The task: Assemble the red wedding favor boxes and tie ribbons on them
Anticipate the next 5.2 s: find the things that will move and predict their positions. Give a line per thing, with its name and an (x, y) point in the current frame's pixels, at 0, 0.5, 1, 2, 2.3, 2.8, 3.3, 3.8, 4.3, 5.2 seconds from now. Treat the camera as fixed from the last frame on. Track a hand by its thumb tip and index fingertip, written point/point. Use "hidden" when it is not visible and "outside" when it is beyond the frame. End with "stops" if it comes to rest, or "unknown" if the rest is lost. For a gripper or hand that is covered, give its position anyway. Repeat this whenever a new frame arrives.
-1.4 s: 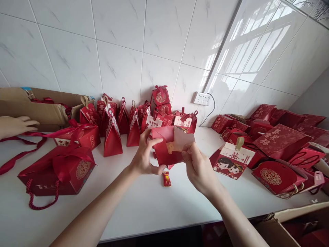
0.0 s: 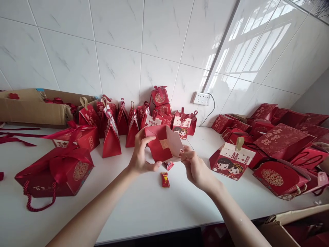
red favor box with cartoon couple: (162, 143) (162, 143) (162, 143) (168, 153) (166, 153) (161, 145) (159, 142) stops
left hand: (163, 162)/(156, 138) (163, 162)/(155, 138) (164, 163)/(158, 138) (167, 175)/(168, 145) (165, 161)/(168, 143) (163, 149)/(146, 129) (162, 145)/(154, 139) (161, 144)/(154, 144) stops
right hand: (186, 159)/(181, 161) (187, 162)/(181, 165) (180, 156)/(177, 155) (186, 155)/(173, 151) (175, 158)/(172, 149) (177, 154)/(168, 143) (165, 164)/(163, 142) (160, 172)/(164, 144) (167, 170)/(156, 156) (162, 174)/(162, 155)

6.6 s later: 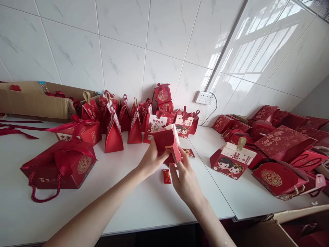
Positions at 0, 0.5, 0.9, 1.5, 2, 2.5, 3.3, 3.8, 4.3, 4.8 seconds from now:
red favor box with cartoon couple: (168, 143) (176, 147) (179, 153) (176, 154) (176, 155) (173, 152) (178, 133) (174, 157) (139, 198) (136, 218)
left hand: (172, 150)/(167, 137) (173, 167)/(158, 127) (172, 170)/(166, 139) (174, 182)/(168, 141) (174, 182)/(170, 143) (171, 182)/(162, 137) (166, 171)/(159, 134) (165, 150)/(163, 142) (117, 178)/(116, 177) outside/(128, 204)
right hand: (173, 163)/(168, 151) (180, 165)/(175, 149) (199, 150)/(188, 142) (182, 148)/(181, 149) (182, 148)/(180, 149) (180, 140)/(181, 123) (185, 138)/(181, 136) (177, 168)/(177, 159) (154, 206)/(153, 186) (166, 213)/(153, 199)

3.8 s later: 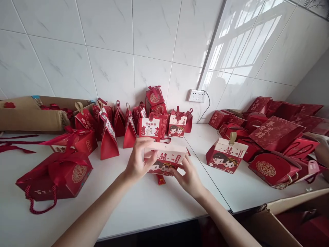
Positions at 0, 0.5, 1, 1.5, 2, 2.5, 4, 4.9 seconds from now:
red favor box with cartoon couple: (166, 158) (130, 201) (123, 220) (102, 214) (114, 215) (116, 223) (116, 230) (122, 215)
red and yellow wrapped candy: (161, 180) (161, 178) (162, 176) (162, 175) (183, 174) outside outside hidden
red and black wrapped candy: (168, 164) (168, 164) (168, 164) (168, 165) (169, 166) hidden (102, 246) hidden
dark red wrapped candy: (156, 158) (156, 158) (156, 158) (156, 158) (156, 158) (156, 158) (126, 201) hidden
flat red patterned candy packet: (181, 154) (181, 154) (181, 154) (181, 154) (181, 154) (181, 154) (181, 154) (124, 197)
left hand: (155, 153)/(151, 145) (107, 184)/(105, 184) outside/(114, 208) outside/(89, 198) (97, 243)/(110, 194) outside/(111, 200) outside/(107, 206) (109, 238)/(115, 194)
right hand: (170, 168)/(169, 160) (147, 208)/(144, 188) (152, 213)/(140, 201) (158, 177)/(158, 171) (165, 176)/(164, 170) unknown

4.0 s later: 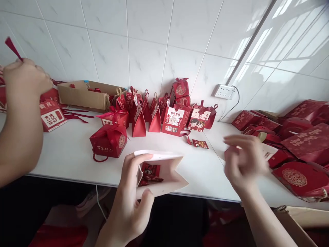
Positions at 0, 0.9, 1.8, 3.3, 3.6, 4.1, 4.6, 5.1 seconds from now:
red favor box with cartoon couple: (159, 174) (162, 167) (163, 161) (166, 179) (168, 179) (169, 170) (169, 169) (170, 173)
red ribbon strap: (186, 137) (186, 137) (186, 137) (186, 137) (186, 137) (187, 134) (191, 139) (162, 151)
flat red patterned candy packet: (200, 144) (173, 150) (160, 170) hidden hidden hidden hidden hidden
left hand: (146, 184)/(154, 157) (153, 178)/(158, 153) (153, 172)/(158, 150) (162, 161)/(159, 162) (166, 159)/(164, 165) (167, 153)/(163, 160) (166, 153)/(163, 160) (166, 153)/(162, 150)
right hand: (220, 144)/(215, 141) (195, 168)/(189, 157) (173, 180)/(171, 165) (176, 162)/(177, 161) (184, 155)/(178, 158) (189, 141)/(189, 142) (200, 139)/(193, 145) (180, 160)/(181, 165)

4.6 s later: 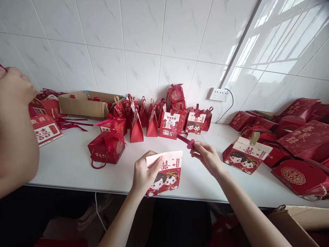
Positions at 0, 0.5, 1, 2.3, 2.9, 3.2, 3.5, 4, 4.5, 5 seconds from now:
red favor box with cartoon couple: (164, 173) (165, 176) (165, 175) (171, 178) (170, 178) (169, 179) (168, 180) (167, 182) (166, 183) (176, 181)
red ribbon strap: (187, 142) (157, 155) (153, 159) (154, 190) (151, 170) (151, 166) (148, 165) (152, 162) (164, 150) (173, 159)
left hand: (162, 157)/(159, 164) (161, 157)/(158, 155) (159, 161)/(166, 161) (163, 161)/(166, 162) (164, 171)/(169, 165) (162, 167)/(169, 163) (162, 166)/(161, 159) (165, 165)/(163, 162) (170, 166)/(165, 166) (174, 177)/(174, 180)
right hand: (194, 142)/(189, 148) (174, 163)/(175, 168) (170, 164)/(170, 169) (177, 170)/(168, 171) (174, 169)/(169, 169) (174, 169)/(170, 169) (174, 170)/(167, 169) (175, 163)/(172, 163) (170, 165)/(176, 159) (187, 172)/(183, 169)

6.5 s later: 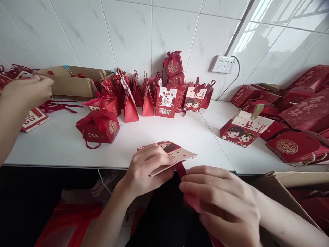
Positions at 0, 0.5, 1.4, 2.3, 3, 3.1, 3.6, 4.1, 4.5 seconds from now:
red ribbon strap: (185, 182) (198, 147) (188, 179) (193, 194) (206, 175) (207, 176) (204, 178) (203, 186) (198, 181)
left hand: (174, 165)/(175, 166) (175, 166)/(172, 171) (175, 170)/(175, 167) (175, 166)/(179, 168) (179, 179)/(186, 185) (180, 179)/(186, 186) (180, 178)/(185, 182) (181, 176)/(185, 179) (182, 172)/(181, 174)
right hand: (195, 198)/(185, 208) (203, 137)/(191, 117) (182, 165)/(175, 167) (202, 187)/(199, 181) (190, 163)/(184, 159) (189, 162)/(191, 163) (189, 173)/(187, 169) (193, 177)/(190, 178) (192, 175)/(182, 174)

